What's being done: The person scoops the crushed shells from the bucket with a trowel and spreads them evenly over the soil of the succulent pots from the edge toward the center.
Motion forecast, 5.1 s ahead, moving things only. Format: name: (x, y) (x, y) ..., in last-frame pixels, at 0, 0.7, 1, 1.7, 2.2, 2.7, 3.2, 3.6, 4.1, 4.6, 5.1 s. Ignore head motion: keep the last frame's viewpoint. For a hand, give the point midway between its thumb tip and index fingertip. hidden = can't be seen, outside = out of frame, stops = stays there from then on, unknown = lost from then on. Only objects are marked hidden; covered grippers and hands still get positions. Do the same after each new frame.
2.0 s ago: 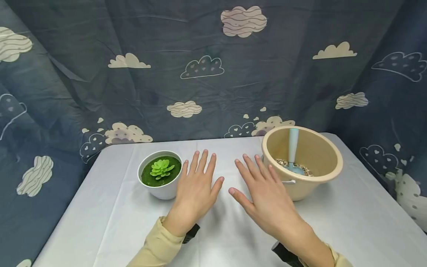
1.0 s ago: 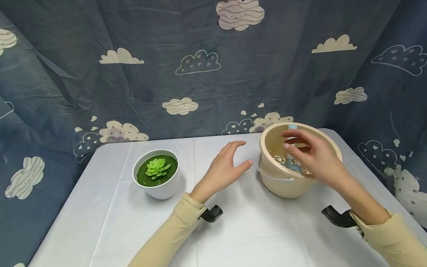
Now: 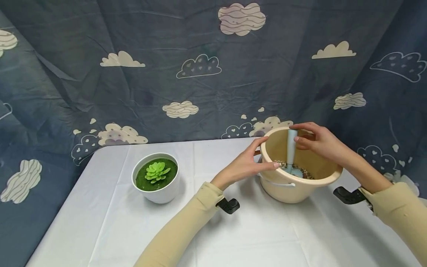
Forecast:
light blue trowel: (291, 158) (298, 153) (300, 146) (293, 152) (293, 154) (294, 157) (297, 157) (300, 155) (303, 152) (310, 145) (314, 145)
right hand: (298, 135) (309, 128) (317, 124) (306, 133) (304, 135) (305, 138) (308, 136) (316, 133) (324, 132) (337, 129) (346, 130)

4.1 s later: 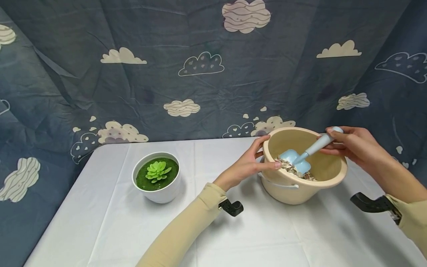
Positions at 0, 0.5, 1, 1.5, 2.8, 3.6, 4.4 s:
light blue trowel: (308, 153) (315, 146) (318, 146) (318, 145) (281, 139) (249, 138) (222, 148)
left hand: (280, 149) (280, 149) (280, 149) (279, 149) (249, 170) (212, 195) (161, 207)
right hand: (328, 133) (341, 130) (351, 131) (355, 133) (317, 128) (282, 126) (256, 135)

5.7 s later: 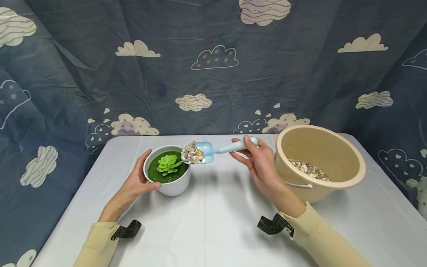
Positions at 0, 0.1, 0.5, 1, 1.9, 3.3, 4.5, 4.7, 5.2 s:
light blue trowel: (219, 150) (218, 150) (216, 148) (214, 147) (212, 145) (212, 143) stops
right hand: (250, 138) (250, 139) (247, 139) (243, 136) (240, 132) (239, 130) (235, 132) stops

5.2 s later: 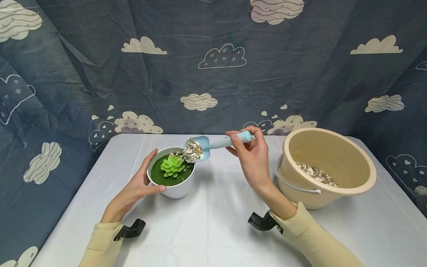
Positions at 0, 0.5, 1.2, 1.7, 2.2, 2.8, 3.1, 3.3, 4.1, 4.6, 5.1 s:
right hand: (241, 134) (241, 134) (241, 134) (241, 134) (240, 134) (239, 136) (240, 136) (240, 137) (237, 139) (238, 139) (234, 140)

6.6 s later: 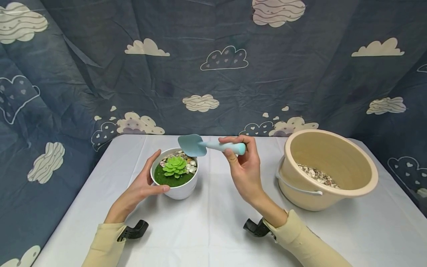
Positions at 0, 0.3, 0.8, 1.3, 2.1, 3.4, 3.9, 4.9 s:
light blue trowel: (209, 145) (214, 142) (222, 143) (232, 144) (253, 141) (316, 143) (336, 138) (333, 146)
left hand: (172, 167) (172, 167) (171, 167) (165, 168) (154, 192) (215, 194) (237, 185) (289, 161)
right hand: (235, 146) (241, 141) (254, 138) (267, 138) (291, 135) (363, 129) (385, 124) (364, 122)

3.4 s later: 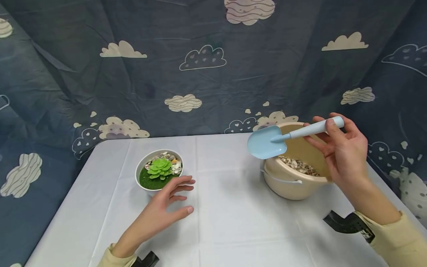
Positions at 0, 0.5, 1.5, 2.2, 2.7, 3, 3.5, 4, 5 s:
light blue trowel: (292, 135) (310, 130) (309, 137) (304, 146) (302, 150) (300, 153) (303, 153) (308, 150) (321, 139)
left hand: (199, 191) (220, 181) (269, 154) (283, 148) stops
right hand: (332, 120) (352, 114) (334, 112) (319, 126) (313, 131) (311, 133) (315, 130) (328, 125) (353, 124)

